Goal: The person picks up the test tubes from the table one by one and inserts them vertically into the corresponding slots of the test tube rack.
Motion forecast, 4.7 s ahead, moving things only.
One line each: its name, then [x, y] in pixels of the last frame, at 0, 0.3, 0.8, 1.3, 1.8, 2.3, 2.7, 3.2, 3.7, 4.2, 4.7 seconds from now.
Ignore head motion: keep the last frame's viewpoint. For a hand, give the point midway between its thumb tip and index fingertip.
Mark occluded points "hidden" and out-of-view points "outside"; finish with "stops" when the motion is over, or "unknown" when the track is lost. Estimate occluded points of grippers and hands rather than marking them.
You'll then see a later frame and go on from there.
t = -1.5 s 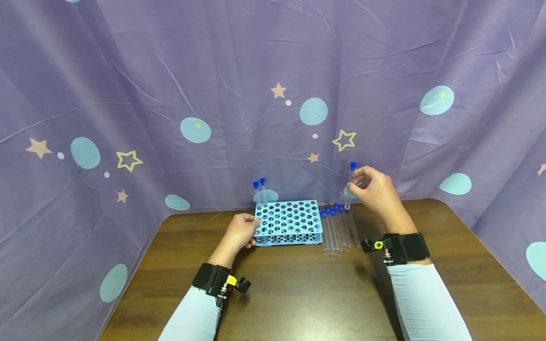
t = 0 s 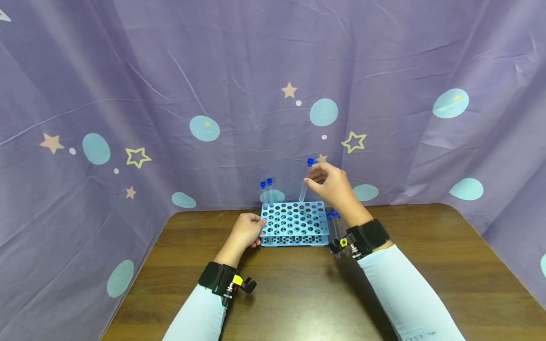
clear test tube with blue cap: [305, 181] [294, 181] [278, 192] [274, 194] [275, 198] stops
right hand: [301, 178] [288, 178] [272, 185] [269, 188] [269, 193] [270, 197] [271, 197] [271, 197] [280, 200] [304, 196] [327, 192]

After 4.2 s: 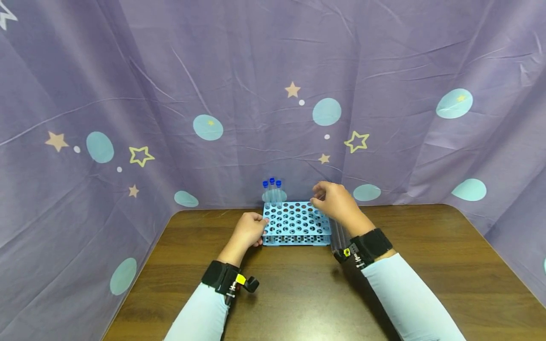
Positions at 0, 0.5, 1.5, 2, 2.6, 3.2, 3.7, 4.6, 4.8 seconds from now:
right hand: [306, 196] [329, 192] [350, 204] [356, 216] [355, 221] stops

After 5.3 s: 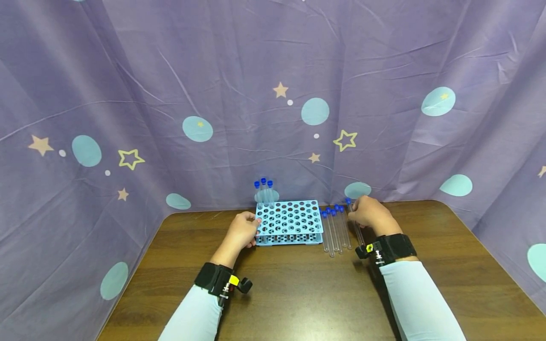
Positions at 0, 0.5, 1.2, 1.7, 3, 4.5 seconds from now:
clear test tube with blue cap: [356, 223] [356, 216] [355, 206] [352, 200] [351, 195] [332, 184]
right hand: [347, 215] [348, 210] [351, 201] [349, 195] [350, 190] [326, 179]

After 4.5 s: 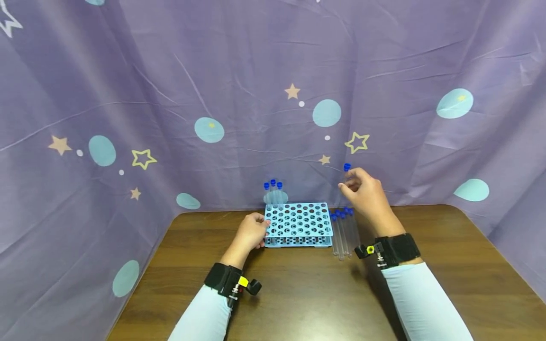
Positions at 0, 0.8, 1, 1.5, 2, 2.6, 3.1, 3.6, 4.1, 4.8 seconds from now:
clear test tube with blue cap: [342, 187] [300, 186] [296, 188] [288, 192] [285, 197] stops
right hand: [336, 181] [294, 179] [289, 181] [282, 186] [279, 192] [280, 195] [280, 195] [280, 195] [286, 197] [314, 190]

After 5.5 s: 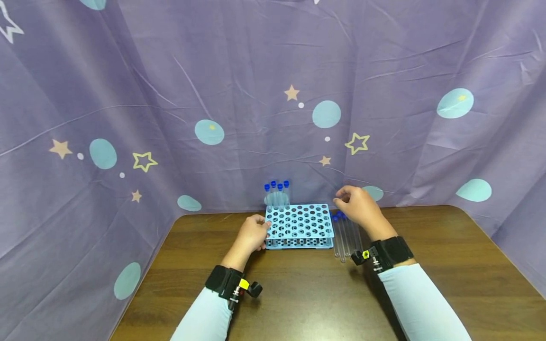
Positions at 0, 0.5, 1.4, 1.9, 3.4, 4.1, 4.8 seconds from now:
clear test tube with blue cap: [356, 234] [356, 234] [356, 234] [360, 238] [366, 236] [367, 235] [365, 228]
right hand: [329, 199] [342, 202] [350, 214] [350, 217] [353, 219] [353, 220] [351, 208]

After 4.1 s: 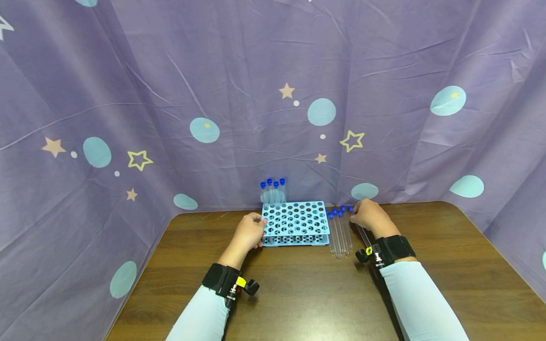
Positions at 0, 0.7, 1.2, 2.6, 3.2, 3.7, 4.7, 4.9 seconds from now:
clear test tube with blue cap: [360, 228] [358, 221] [354, 208] [350, 196] [351, 195] [350, 194] [328, 189] [314, 188]
right hand: [348, 217] [346, 206] [345, 193] [347, 186] [348, 185] [347, 184] [324, 180] [311, 179]

